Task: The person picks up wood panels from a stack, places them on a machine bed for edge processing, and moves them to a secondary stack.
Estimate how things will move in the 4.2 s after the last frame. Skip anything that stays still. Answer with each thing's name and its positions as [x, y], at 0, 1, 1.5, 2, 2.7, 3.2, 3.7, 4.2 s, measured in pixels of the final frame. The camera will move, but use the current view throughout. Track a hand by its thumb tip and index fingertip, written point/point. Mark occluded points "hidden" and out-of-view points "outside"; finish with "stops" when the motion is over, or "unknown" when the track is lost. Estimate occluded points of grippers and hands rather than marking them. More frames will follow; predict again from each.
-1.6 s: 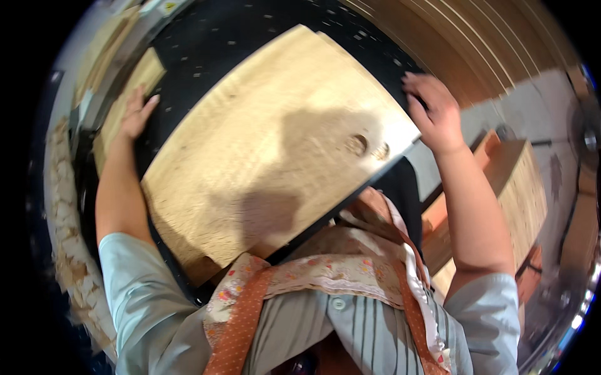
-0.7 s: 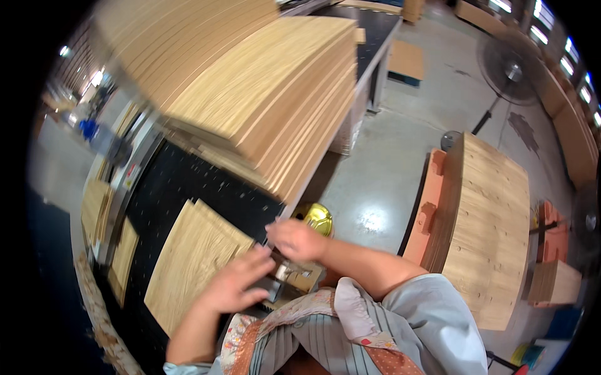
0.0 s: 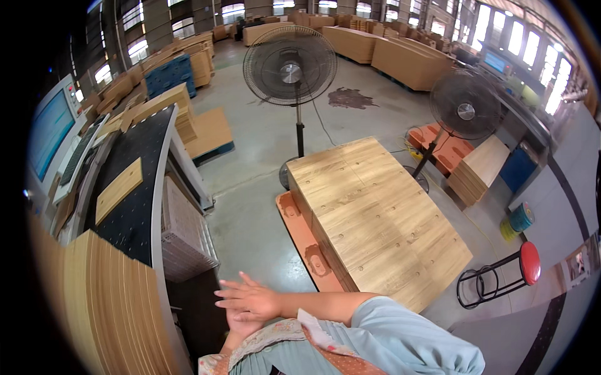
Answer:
left hand: [225, 294]/[243, 283] [215, 189]/[212, 180] [162, 199]/[153, 192] [156, 218]/[143, 220] [152, 247]/[145, 255] [164, 265]/[161, 278] [162, 261]/[158, 273] [162, 261]/[157, 272]
right hand: [240, 306]/[224, 290] [244, 181]/[238, 184] [195, 158]/[194, 160] [167, 137]/[165, 136] [167, 142]/[161, 139] [171, 142]/[164, 143] stops

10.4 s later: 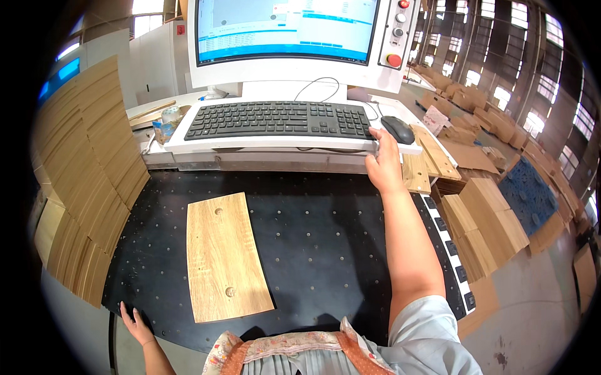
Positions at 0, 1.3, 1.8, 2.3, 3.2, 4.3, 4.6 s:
right hand: [372, 155]/[373, 130] [374, 156]/[378, 131] [390, 139]/[410, 124] [391, 135]/[409, 118] [394, 133]/[412, 116] [346, 328]/[340, 318] [342, 326]/[342, 316]

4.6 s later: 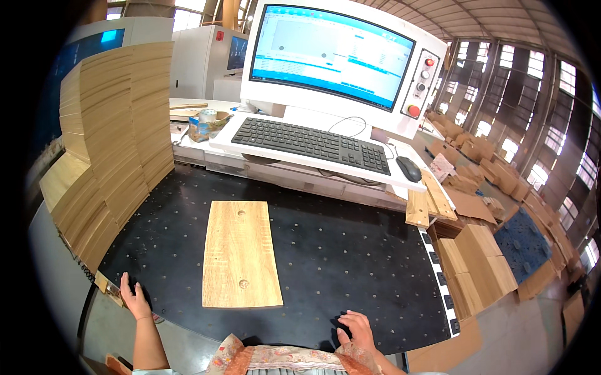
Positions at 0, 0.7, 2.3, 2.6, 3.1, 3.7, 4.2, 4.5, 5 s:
small stack of drilled wood panels: hidden hidden [58, 195] [58, 195] [58, 195] [58, 195] [62, 191] [61, 191] [54, 182]
left hand: [135, 286]/[125, 274] [137, 287]/[131, 274] [92, 339]/[84, 330] unknown
right hand: [339, 331]/[341, 321] [344, 328]/[344, 323] [77, 327]/[78, 335] unknown

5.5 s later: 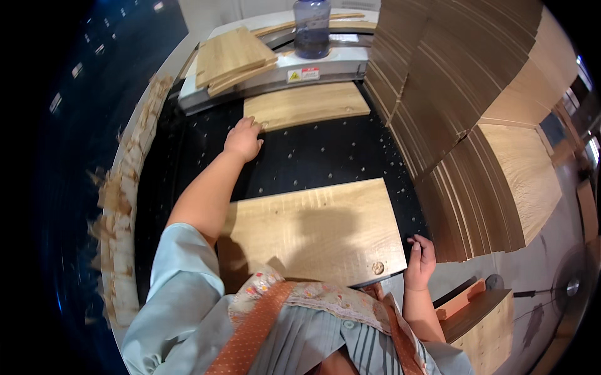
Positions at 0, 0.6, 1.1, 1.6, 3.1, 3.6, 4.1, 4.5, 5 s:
wood panel with hinge holes: [305, 104] [297, 120] [301, 230] [298, 222] [314, 223] [311, 227] [305, 230] stops
plain wood panel: [524, 173] [524, 173] [524, 173] [524, 173] [531, 184] [565, 200] [290, 169] [261, 158] [174, 65]
left hand: [258, 141]/[258, 126] [255, 159]/[250, 155] [227, 274]/[227, 264] [229, 232]/[211, 205] [235, 238]/[223, 204] [232, 235]/[214, 195] [225, 264]/[225, 200] [199, 258]/[197, 198] [115, 188]/[104, 129]
right hand: [416, 244]/[415, 237] [414, 241]/[413, 236] [412, 238]/[411, 232] [379, 256]/[390, 226] [549, 242]/[548, 229] [529, 288]/[548, 261] [384, 283]/[373, 232] [372, 270]/[362, 217] [431, 250]/[436, 234]

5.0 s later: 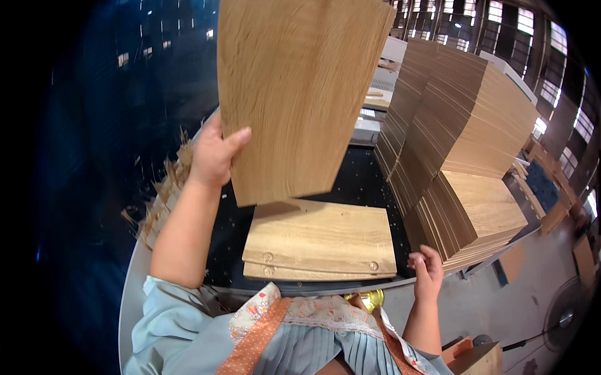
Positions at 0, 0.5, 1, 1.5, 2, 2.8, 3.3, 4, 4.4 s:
plain wood panel: [296, 94] [295, 98] [289, 90] [273, 165] [267, 172] [262, 161] [259, 158] stops
left hand: [248, 132]/[246, 100] [252, 133]/[256, 107] [254, 123]/[253, 100] [259, 174]/[270, 166] [276, 199]/[274, 181] [282, 186]/[278, 169] [283, 180]/[277, 162] [274, 172]/[268, 156] [267, 169]/[263, 154]
right hand: [417, 258]/[421, 247] [404, 265]/[404, 259] [404, 265]/[404, 259] [406, 267]/[407, 262] [409, 268]/[408, 265] [413, 268]/[413, 266] [412, 266]/[412, 265] [409, 266]/[411, 262] [401, 260]/[405, 256]

